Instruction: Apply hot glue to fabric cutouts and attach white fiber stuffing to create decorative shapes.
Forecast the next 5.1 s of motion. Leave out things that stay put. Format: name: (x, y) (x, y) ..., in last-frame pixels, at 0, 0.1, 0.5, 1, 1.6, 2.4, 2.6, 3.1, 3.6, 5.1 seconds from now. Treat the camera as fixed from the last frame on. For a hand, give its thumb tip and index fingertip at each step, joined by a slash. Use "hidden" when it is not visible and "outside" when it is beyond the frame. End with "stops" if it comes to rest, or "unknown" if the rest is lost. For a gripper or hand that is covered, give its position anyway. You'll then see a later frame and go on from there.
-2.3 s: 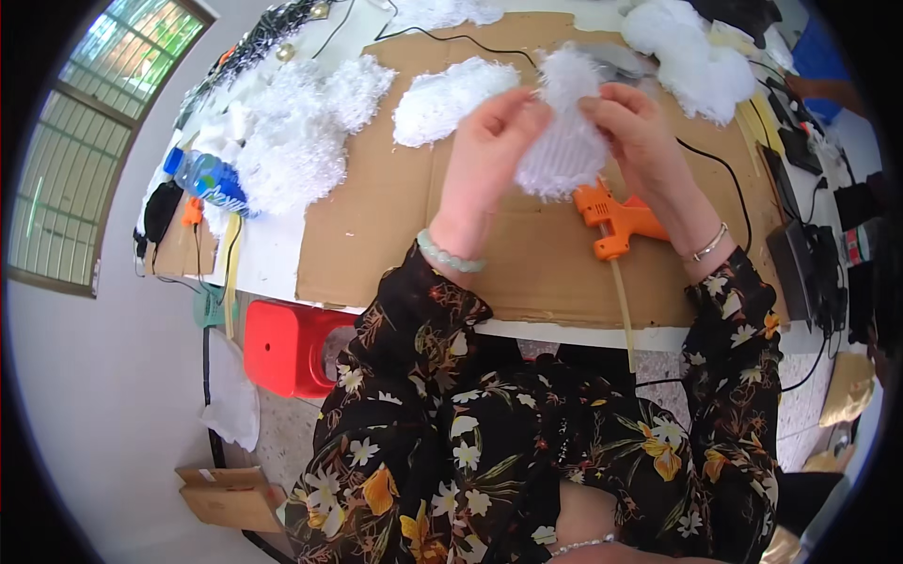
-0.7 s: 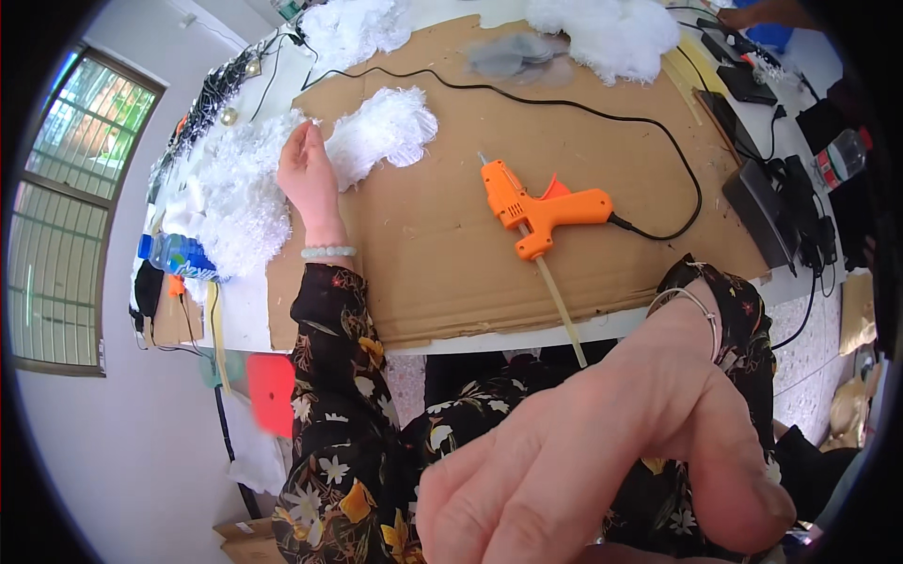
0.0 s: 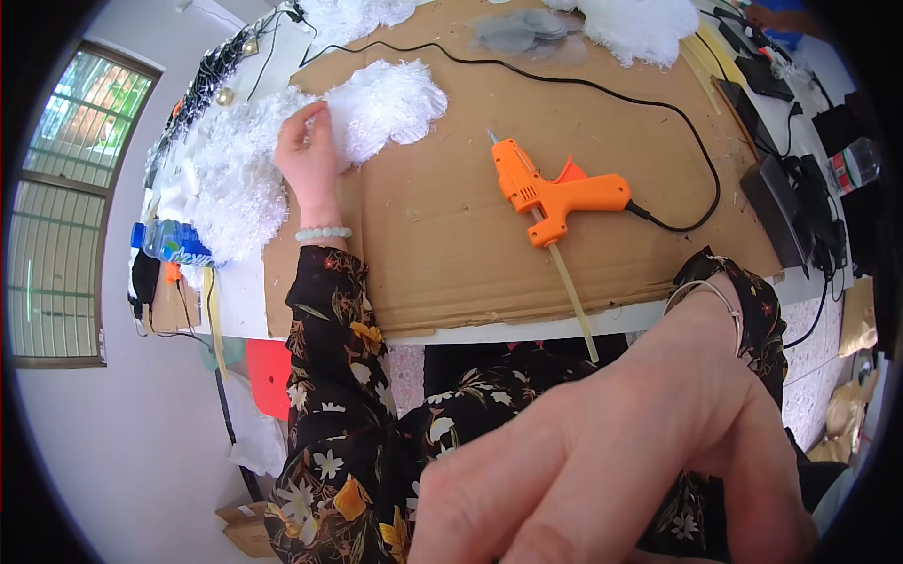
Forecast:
white fuzzy fabric cutout: (388, 103) (388, 103) (384, 103) (345, 111) (332, 110) (393, 100) (388, 99) (401, 94) (353, 45) (440, 239)
left hand: (325, 113)/(319, 105) (319, 109)/(311, 99) (338, 121)/(326, 110) (295, 98)/(296, 101) (311, 98)/(307, 84) (341, 98)/(351, 72) (349, 127)/(362, 110) (369, 88)/(366, 86) (341, 29)/(342, 28) (442, 221)/(442, 206)
right hand: outside outside outside/(305, 559) outside (430, 93)/(374, 73) (425, 83)/(422, 65) (393, 61)/(397, 51) (397, 60)/(389, 44) (333, 83)/(327, 33) (584, 217)/(567, 179)

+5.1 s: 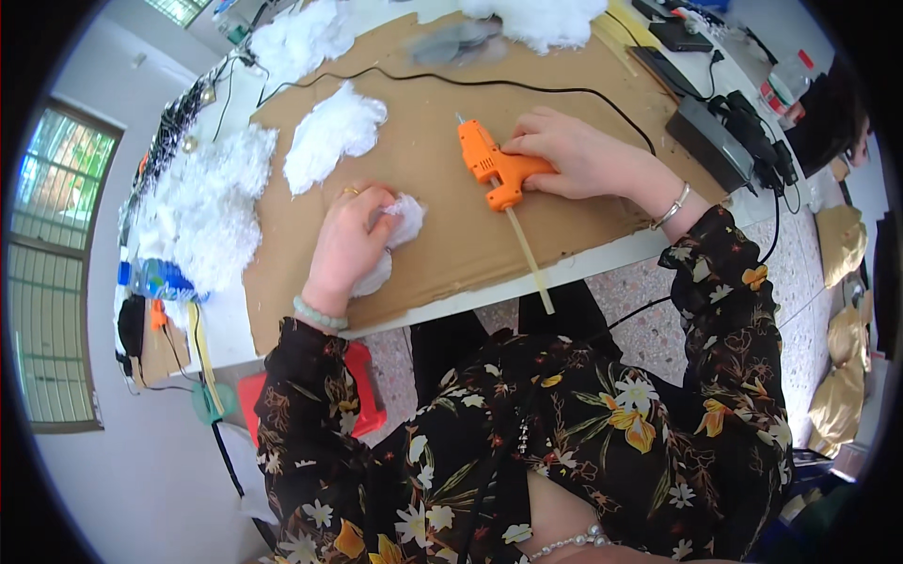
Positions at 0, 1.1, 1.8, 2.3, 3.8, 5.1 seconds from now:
orange hot glue gun: (499, 165) hidden (568, 145) stops
white fuzzy fabric cutout: (395, 233) (448, 189) (456, 194) (456, 194) (461, 176) (437, 192)
left hand: (395, 215)/(392, 200) (456, 245)/(465, 213) (360, 274)/(369, 230) (282, 274)/(287, 225) (454, 243)/(466, 209) (440, 195)/(435, 168)
right hand: (535, 183)/(509, 150) (518, 169)/(494, 154) (654, 556)/(591, 559) outside (476, 59)/(454, 65) (407, 29)/(418, 32)

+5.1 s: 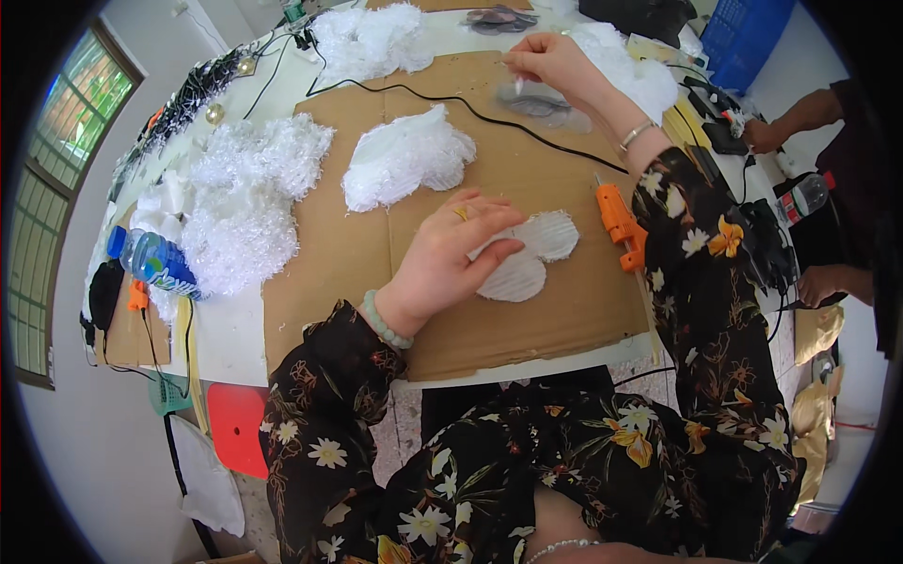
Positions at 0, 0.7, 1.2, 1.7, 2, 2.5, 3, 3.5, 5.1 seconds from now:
white fuzzy fabric cutout: (525, 254) (525, 254) (525, 254) (525, 254) (525, 254) (525, 254) (511, 240) (510, 238) (502, 240)
sheer gray mesh piece: (533, 93) (520, 93) (506, 111) (481, 145) (475, 172) (520, 212) (509, 240) stops
left hand: (515, 249)/(521, 221) (494, 205)/(495, 191) (497, 210)/(502, 193) (476, 186)/(461, 156) (471, 197)/(466, 192) (483, 240)/(515, 224) (477, 276)/(509, 263) (475, 280)/(510, 264) (469, 286)/(494, 267)
right hand: (503, 58)/(509, 65) (525, 90)/(538, 92) (561, 4)/outside (495, 124)/(483, 124) (483, 139)/(472, 139) (558, 212)/(551, 187) (589, 263)/(574, 235) (590, 269)/(571, 235) (583, 277)/(556, 233)

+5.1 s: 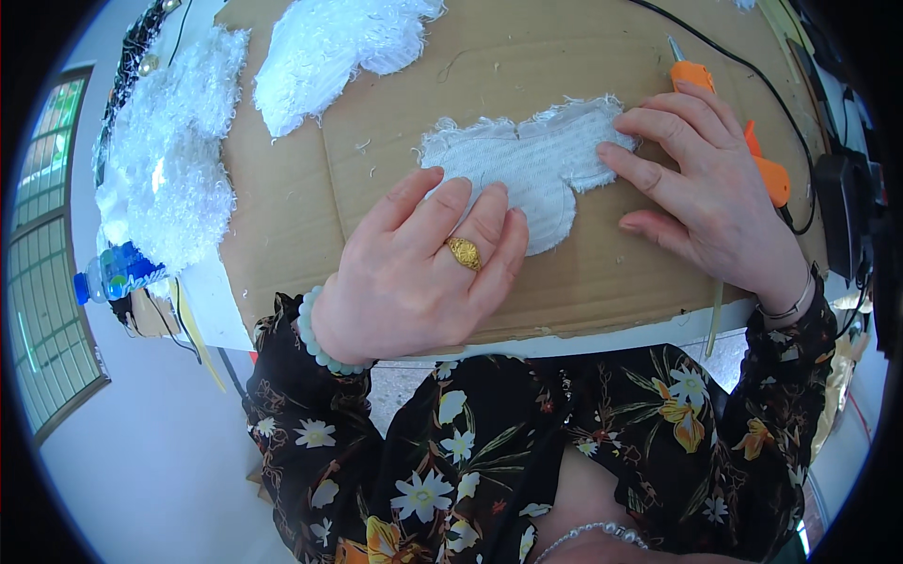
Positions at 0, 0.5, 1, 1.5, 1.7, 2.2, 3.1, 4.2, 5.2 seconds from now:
white fuzzy fabric cutout: (525, 166) (524, 166) (521, 152) (510, 143) (502, 131) (523, 135) (524, 139) (509, 154) (528, 140)
sheer gray mesh piece: (525, 161) (523, 161) (521, 148) (510, 139) (501, 127) (522, 132) (524, 134) (506, 149) (528, 137)
left hand: (476, 241)/(512, 217) (470, 244)/(506, 215) (465, 214)/(502, 191) (392, 180)/(419, 146) (522, 248)/(530, 200) (527, 264)/(532, 220) (512, 266)/(540, 217) (521, 268)/(531, 220) (536, 268)/(543, 219)
right hand: (648, 218)/(616, 153) (649, 219)/(615, 153) (613, 196)/(557, 168) (601, 171)/(553, 158) (599, 171)/(550, 157) (689, 103)/(648, 69) (666, 116)/(625, 92) (494, 107)/(496, 89) outside

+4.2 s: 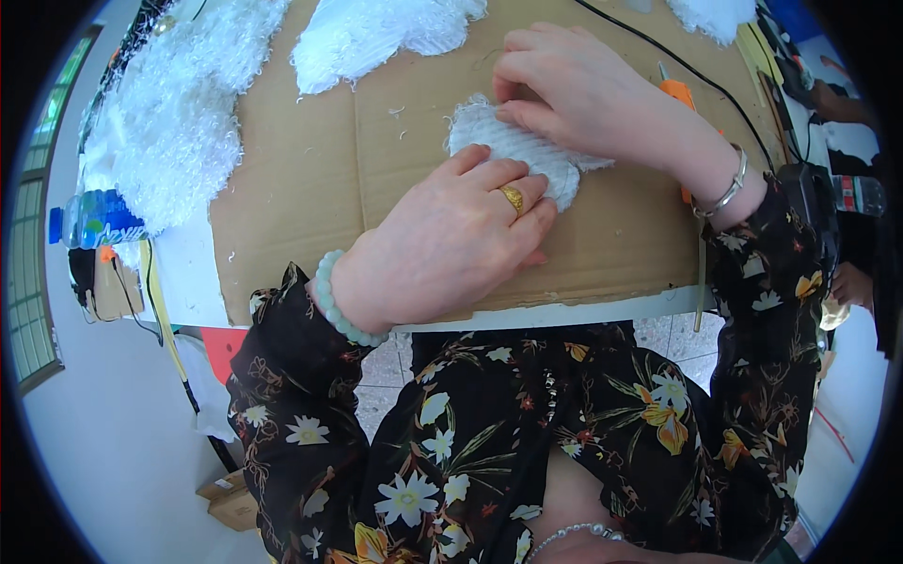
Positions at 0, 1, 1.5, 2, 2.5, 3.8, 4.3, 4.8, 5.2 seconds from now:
orange hot glue gun: (679, 102) (679, 102) (674, 130) (720, 125) (652, 127) (643, 122) (654, 122) (659, 124) (681, 132)
white fuzzy fabric cutout: (525, 148) (545, 136) (541, 121) (534, 131) (540, 150) (548, 153) stops
sheer gray mesh piece: (522, 144) (546, 133) (542, 119) (535, 128) (540, 147) (545, 151) stops
left hand: (524, 252)/(539, 206) (540, 251)/(551, 204) (515, 234)/(542, 185) (511, 244)/(532, 195) (528, 251)/(546, 210) (533, 249)/(547, 218) (534, 254)/(556, 216) stops
right hand: (515, 108)/(518, 94) (554, 12)/outside (719, 168)/(699, 109) (737, 187)/(724, 128) (687, 176)/(645, 137) (671, 168)/(646, 133) (680, 170)/(657, 133) (687, 173)/(661, 118) (710, 180)/(686, 130)

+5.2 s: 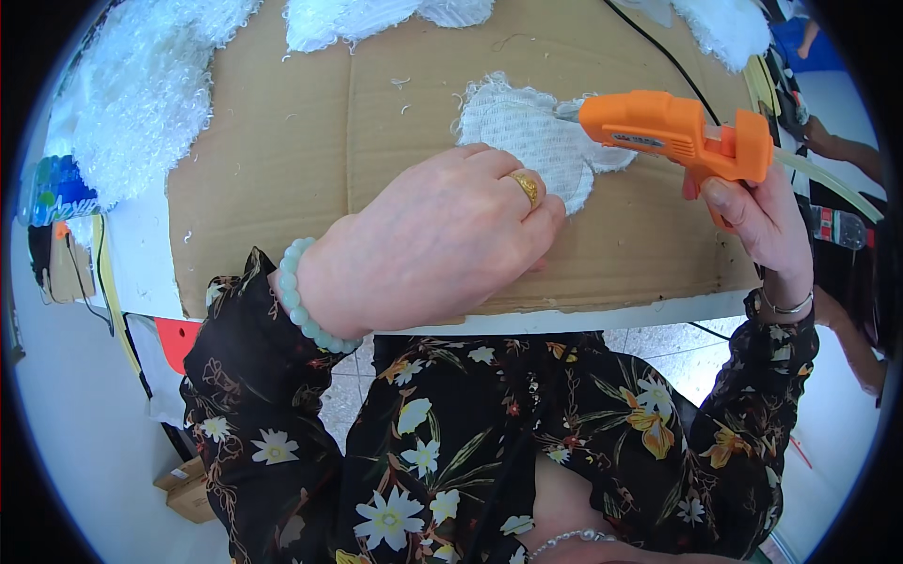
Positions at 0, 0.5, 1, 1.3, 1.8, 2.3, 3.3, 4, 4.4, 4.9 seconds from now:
orange hot glue gun: (677, 134) (658, 129) (664, 132) (679, 139) (661, 137) (694, 143) (703, 143) (699, 139) (690, 136) (665, 131)
right hand: (706, 184)/(682, 133) (682, 186)/(666, 128) (690, 185)/(673, 134) (703, 188)/(688, 144) (685, 191)/(672, 145) (716, 190)/(704, 150) (726, 190)/(712, 152) (722, 185)/(707, 148) (719, 185)/(698, 143) (698, 182)/(680, 142)

